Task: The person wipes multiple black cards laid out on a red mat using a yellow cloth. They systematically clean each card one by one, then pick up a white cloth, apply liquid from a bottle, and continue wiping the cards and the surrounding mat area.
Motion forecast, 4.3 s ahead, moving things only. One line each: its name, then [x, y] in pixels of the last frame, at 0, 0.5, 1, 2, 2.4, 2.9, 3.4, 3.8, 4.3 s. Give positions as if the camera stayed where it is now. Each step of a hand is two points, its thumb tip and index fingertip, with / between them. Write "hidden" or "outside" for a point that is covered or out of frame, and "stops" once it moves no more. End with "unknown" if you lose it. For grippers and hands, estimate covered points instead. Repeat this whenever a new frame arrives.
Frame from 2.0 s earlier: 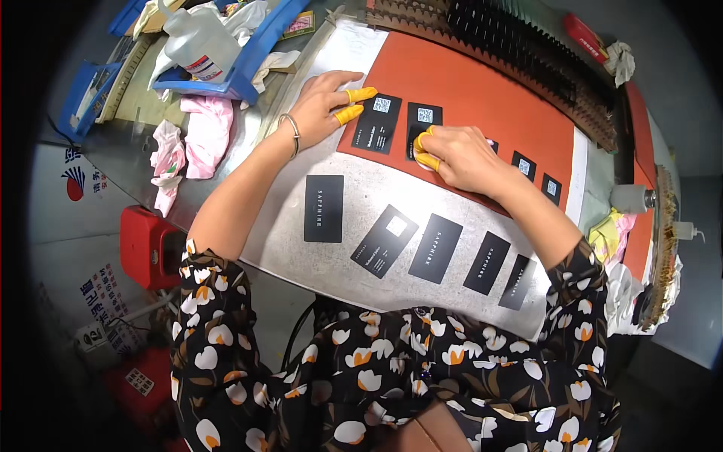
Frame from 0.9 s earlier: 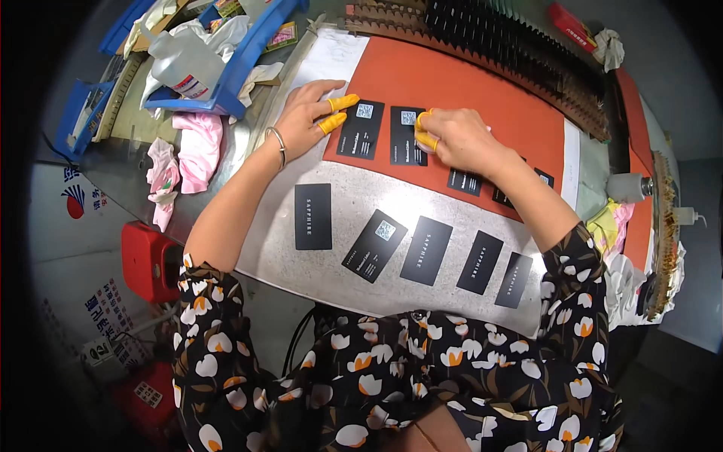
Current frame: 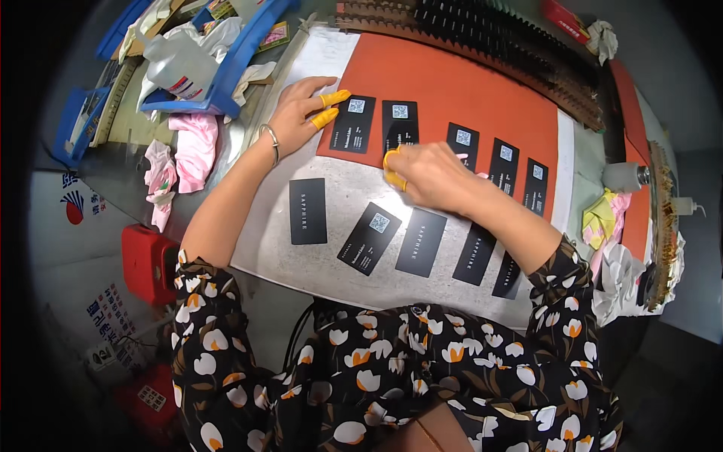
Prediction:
pink wiping cloth pad: [395, 173] [557, 211] [592, 252] [650, 182] [599, 172] [477, 162] [457, 146] stops
left hand: [332, 112]/[343, 95] [373, 144]/[392, 79] [382, 145]/[413, 88] [369, 174]/[400, 97] [387, 170]/[409, 93] [442, 166]/[455, 106] [329, 160]/[320, 106] [332, 156]/[329, 109] [331, 154]/[327, 109]
right hand: [394, 176]/[398, 170] [552, 210]/[555, 211] [587, 250]/[585, 243] [653, 182]/[655, 177] [650, 176]/[655, 170] [469, 160]/[476, 155] [456, 146]/[462, 142] [455, 143]/[462, 139] [462, 146]/[466, 144]

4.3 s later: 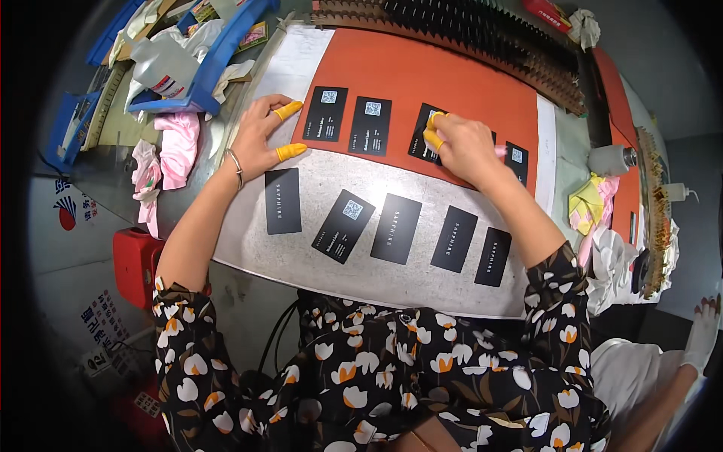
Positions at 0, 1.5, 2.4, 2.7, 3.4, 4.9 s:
pink wiping cloth pad: [434, 136] [418, 160] [520, 179] [551, 198] [613, 220] [508, 163]
left hand: [304, 149]/[299, 105] [298, 150]/[295, 110] [390, 141]/[398, 98] [557, 217]/[563, 179] [588, 101]/[559, 90] [312, 116]/[306, 74]
right hand: [433, 135]/[438, 132] [418, 160]/[421, 154] [534, 151]/[526, 152] [560, 192]/[558, 179] [615, 197]/[612, 191] [509, 159]/[511, 158]

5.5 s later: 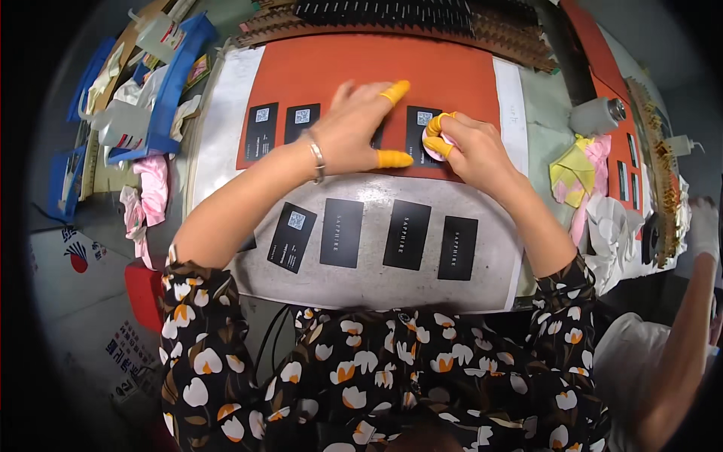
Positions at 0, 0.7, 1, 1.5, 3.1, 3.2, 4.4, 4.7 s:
pink wiping cloth pad: [436, 141] [427, 134] [425, 156] [435, 144] hidden hidden [373, 146] [381, 125]
black QR code card: [474, 150] [474, 150] [474, 150] hidden [496, 149] [491, 151] [480, 146] [480, 146]
left hand: [399, 156]/[407, 85] [218, 139]/[219, 124] [216, 141]/[216, 127] [214, 142]/[214, 128] [481, 176]/[478, 109] [482, 177]/[481, 110] [231, 180]/[226, 155] [229, 184]/[222, 160]
right hand: [444, 140]/[438, 132] [424, 135]/[429, 128] [424, 154]/[427, 147] [437, 147]/[438, 140] [627, 103]/[632, 100] [623, 102]/[628, 97] [373, 139]/[380, 130] [377, 128]/[383, 124]

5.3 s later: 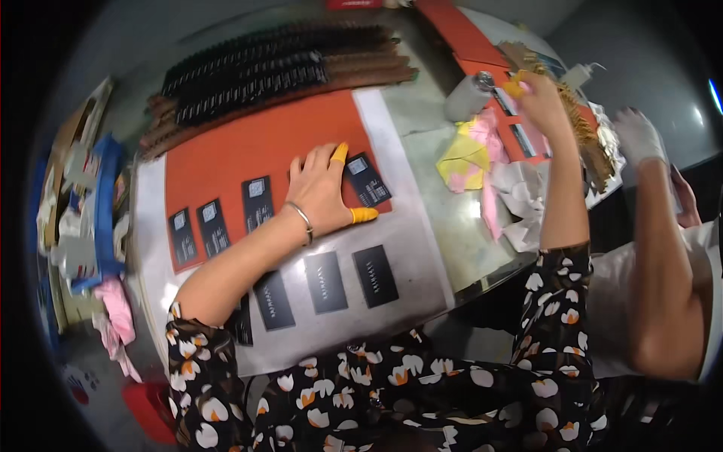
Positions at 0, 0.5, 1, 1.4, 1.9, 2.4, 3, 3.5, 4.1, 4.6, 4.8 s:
pink wiping cloth pad: hidden hidden [376, 199] [362, 191] [373, 182] [381, 184] [383, 193] [380, 212] [375, 174] [391, 219] [490, 170]
left hand: [367, 213]/[336, 149] [359, 212]/[355, 148] [199, 215]/[187, 180] [151, 249]/[146, 231] [155, 242]/[152, 226] stops
right hand: [509, 87]/[513, 86] [486, 76]/[490, 71] [382, 197]/[375, 189] [363, 195]/[365, 191] [372, 193]/[373, 186] [381, 190]/[384, 185] [384, 190]/[385, 184] [381, 212]/[385, 206] [371, 178]/[375, 171] [397, 213]/[392, 205] [479, 148]/[471, 140]

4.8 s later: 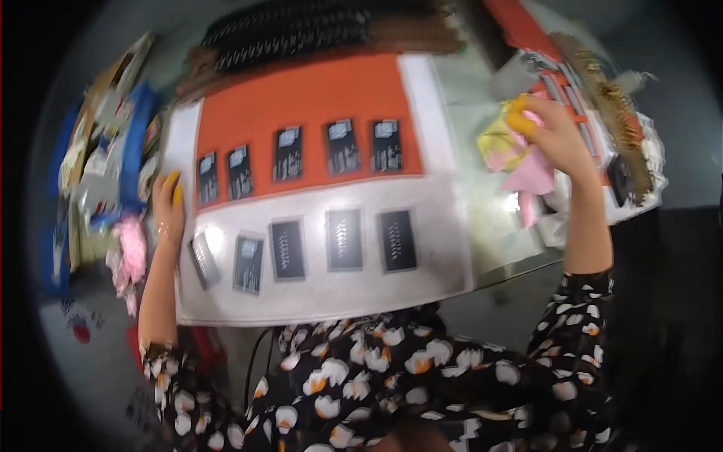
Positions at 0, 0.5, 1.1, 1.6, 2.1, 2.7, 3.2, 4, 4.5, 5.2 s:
pink wiping cloth pad: [526, 147] [538, 61] [404, 164] [395, 188] [339, 163] [289, 160] [248, 157] [231, 235] [434, 174] [455, 189]
black QR code card: [239, 171] [239, 171] [239, 171] [239, 171] [239, 171] [239, 171] [245, 174] [238, 186] stops
black QR code card: [288, 153] [288, 153] [288, 153] [288, 153] [288, 153] [284, 155] [284, 167] stops
left hand: [176, 190]/[176, 175] [176, 188]/[177, 174] [175, 190]/[175, 177] [178, 188]/[177, 175] [180, 190]/[178, 177] [185, 188]/[182, 174] [189, 188]/[187, 171] [186, 184]/[186, 170] [190, 180]/[194, 169] [349, 52]/[353, 12]
right hand: [516, 121]/[509, 113] [539, 49]/[542, 43] [408, 164]/[407, 156] [392, 184]/[394, 177] [342, 163]/[346, 158] [289, 163]/[295, 156] [248, 163]/[253, 155] [234, 228]/[233, 221] [432, 142]/[428, 144] [441, 173]/[439, 173]

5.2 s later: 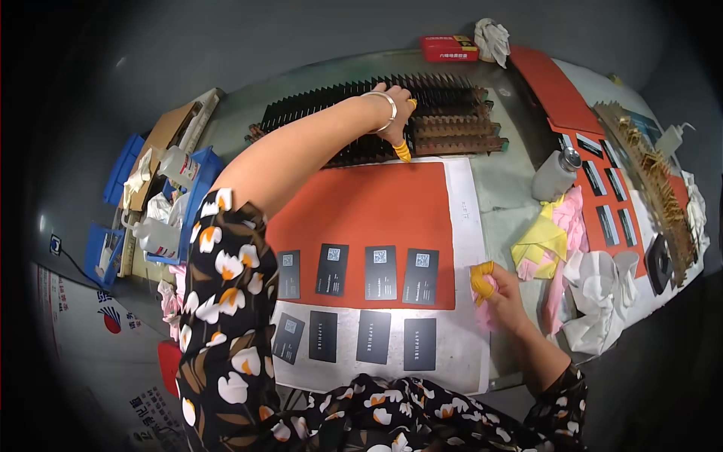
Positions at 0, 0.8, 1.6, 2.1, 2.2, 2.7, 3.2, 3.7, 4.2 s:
pink wiping cloth pad: [485, 298] [481, 299] [483, 298] [488, 296] [489, 296] [490, 293] [489, 296] [440, 309] [585, 181]
black QR code card: hidden hidden [433, 203] [379, 198] [363, 199] [305, 202] [289, 207] [273, 212] [273, 212]
left hand: [399, 154]/[403, 107] [379, 151]/[390, 116] [428, 230]/[442, 166] [377, 229]/[385, 163] [363, 230]/[371, 164] [301, 235]/[308, 176] [299, 207]/[301, 189] [446, 320]/[443, 274] [318, 251]/[310, 208]
right hand: [474, 282]/[472, 282] [471, 284]/[470, 283] [474, 276]/[472, 276] [479, 273]/[477, 272] [480, 272]/[478, 271] [483, 269]/[480, 269] [504, 268]/[495, 262] [446, 291]/[438, 279] [570, 176]/[569, 170]

